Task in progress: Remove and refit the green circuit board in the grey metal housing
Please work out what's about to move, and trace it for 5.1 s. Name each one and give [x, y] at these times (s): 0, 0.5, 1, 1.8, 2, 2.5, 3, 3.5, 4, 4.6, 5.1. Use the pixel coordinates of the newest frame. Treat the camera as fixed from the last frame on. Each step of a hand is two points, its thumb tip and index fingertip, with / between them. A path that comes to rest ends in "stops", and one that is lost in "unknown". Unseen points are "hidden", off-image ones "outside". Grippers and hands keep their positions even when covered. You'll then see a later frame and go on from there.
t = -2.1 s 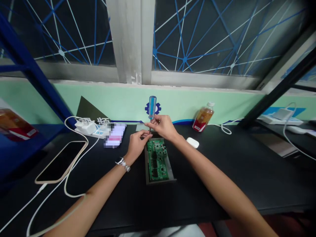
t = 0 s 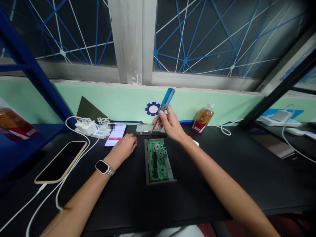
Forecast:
left hand: [135, 143]/[136, 145] [134, 146]/[134, 145] [138, 145]/[139, 146] [144, 139]/[144, 139] [146, 139]/[145, 137] [147, 139]/[145, 137] [149, 140]/[147, 139] [151, 141]/[150, 137] [144, 147]/[150, 140] [143, 147]/[149, 140] [154, 138]/[155, 135]
right hand: [160, 112]/[160, 114] [160, 113]/[161, 115] [161, 112]/[161, 114] [165, 110]/[166, 112] [167, 109]/[167, 112] [167, 109]/[167, 113] [165, 109]/[165, 112] [164, 110]/[163, 111] [160, 117]/[161, 117] [157, 117]/[160, 119] [156, 118]/[157, 116]

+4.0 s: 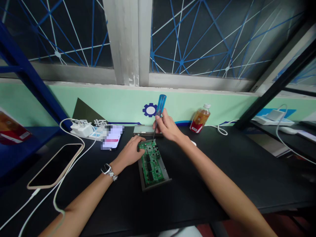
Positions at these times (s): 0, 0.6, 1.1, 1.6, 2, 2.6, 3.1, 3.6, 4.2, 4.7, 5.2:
blue-handled screwdriver: [159, 114] [155, 116] [154, 115] [151, 116] stops
left hand: [141, 149]/[147, 141] [139, 148]/[146, 142] [151, 139]/[152, 137] [154, 135]/[155, 136] [156, 136]/[156, 133] [153, 135]/[155, 135] [155, 136]/[155, 134] [154, 135]/[153, 136] [154, 136]/[156, 135] stops
right hand: [155, 118]/[157, 119] [153, 119]/[156, 120] [152, 119]/[153, 118] [150, 128]/[149, 125] [152, 129]/[151, 128] [149, 126]/[150, 125] [149, 126]/[151, 128] [147, 125]/[154, 127] [150, 127]/[152, 129] [148, 127]/[151, 126] [149, 124]/[152, 126]

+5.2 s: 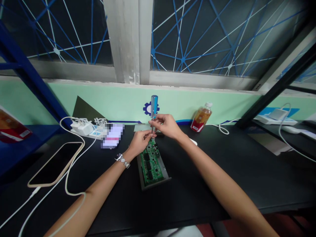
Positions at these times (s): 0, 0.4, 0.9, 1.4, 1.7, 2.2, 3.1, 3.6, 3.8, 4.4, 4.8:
blue-handled screwdriver: [154, 115] [154, 115] [156, 116] [155, 114] [156, 112] [179, 146] [185, 178] stops
grey metal housing base with green circuit board: [152, 165] [152, 165] [152, 165] [151, 166] [149, 167] [149, 166] [148, 156] [144, 149] [140, 146] [138, 148] [137, 148]
grey metal housing cover: [143, 128] [143, 128] [143, 128] [143, 128] [143, 128] [143, 128] [148, 127] [162, 130] [153, 139] [151, 143] [150, 144]
left hand: [155, 134]/[157, 134] [154, 135]/[157, 134] [155, 135]/[157, 135] [154, 136]/[155, 137] [155, 136]/[155, 135] [142, 156]/[136, 157] [138, 146]/[134, 149] [138, 137]/[134, 131] [135, 136]/[134, 132] [137, 137]/[135, 133] [139, 139]/[136, 132]
right hand: [150, 122]/[153, 124] [154, 118]/[154, 120] [153, 118]/[162, 121] [153, 118]/[161, 121] [154, 117]/[162, 121] [176, 139]/[183, 147] [158, 133]/[157, 130] [176, 132]/[167, 135] [167, 138]/[158, 142] [163, 142]/[160, 149] [161, 143]/[159, 150]

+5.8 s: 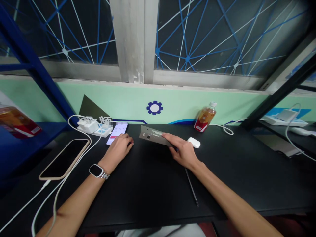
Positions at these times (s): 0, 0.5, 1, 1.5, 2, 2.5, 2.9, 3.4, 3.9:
blue-handled screwdriver: [187, 175] [187, 175] [187, 175] [185, 133] [190, 133] [188, 135] [188, 137] [198, 125] [179, 117]
grey metal housing cover: [156, 140] [153, 146] [157, 147] [157, 147] [157, 147] [157, 147] [157, 147] hidden hidden
left hand: [132, 143]/[133, 144] [134, 136]/[135, 137] [142, 137]/[141, 139] [142, 136]/[143, 139] [148, 141]/[150, 143] [147, 141]/[148, 143] [146, 142]/[147, 143] [155, 142]/[158, 144] [170, 141]/[171, 140]
right hand: [173, 147]/[163, 136] [169, 150]/[158, 139] [175, 150]/[185, 153] [183, 136]/[184, 140] [182, 134]/[181, 136] [179, 137]/[178, 137] [176, 140]/[175, 139] [185, 131]/[186, 131] [172, 127]/[175, 129]

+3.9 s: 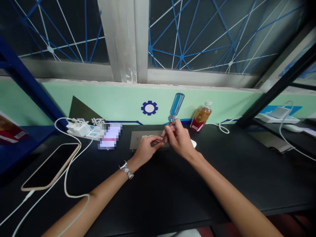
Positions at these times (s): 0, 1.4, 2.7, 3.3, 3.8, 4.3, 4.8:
left hand: [164, 143]/[165, 143] [163, 141]/[165, 141] [166, 143]/[162, 141] [164, 143]/[164, 139] [162, 142]/[166, 141] [163, 141]/[165, 141] [156, 152]/[161, 149]
right hand: [166, 129]/[169, 131] [161, 134]/[160, 129] [162, 133]/[165, 134] [162, 134]/[163, 135] [163, 134]/[160, 131] [162, 134]/[159, 130] [163, 130]/[170, 135]

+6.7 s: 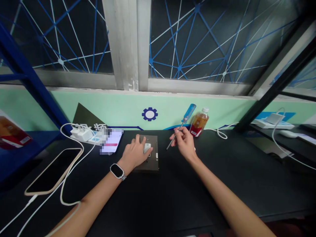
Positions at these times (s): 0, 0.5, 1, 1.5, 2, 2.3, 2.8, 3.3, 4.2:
blue-handled screwdriver: [184, 122] [164, 106] [161, 113] [159, 115] [156, 116] [157, 117] [160, 116] [158, 116] [157, 116]
left hand: [151, 148]/[146, 138] [149, 146]/[142, 137] [150, 146]/[148, 137] [150, 147]/[147, 139] [150, 147]/[148, 139] [150, 147]/[147, 139] [156, 137]/[159, 137] [157, 137]/[156, 138] [156, 136]/[157, 137]
right hand: [176, 130]/[175, 132] [158, 115]/[158, 114] [156, 122]/[157, 122] [155, 124]/[154, 125] [153, 127]/[152, 127] [152, 129]/[153, 131] [154, 127]/[151, 128] [152, 128]/[154, 130] [152, 129]/[151, 127]

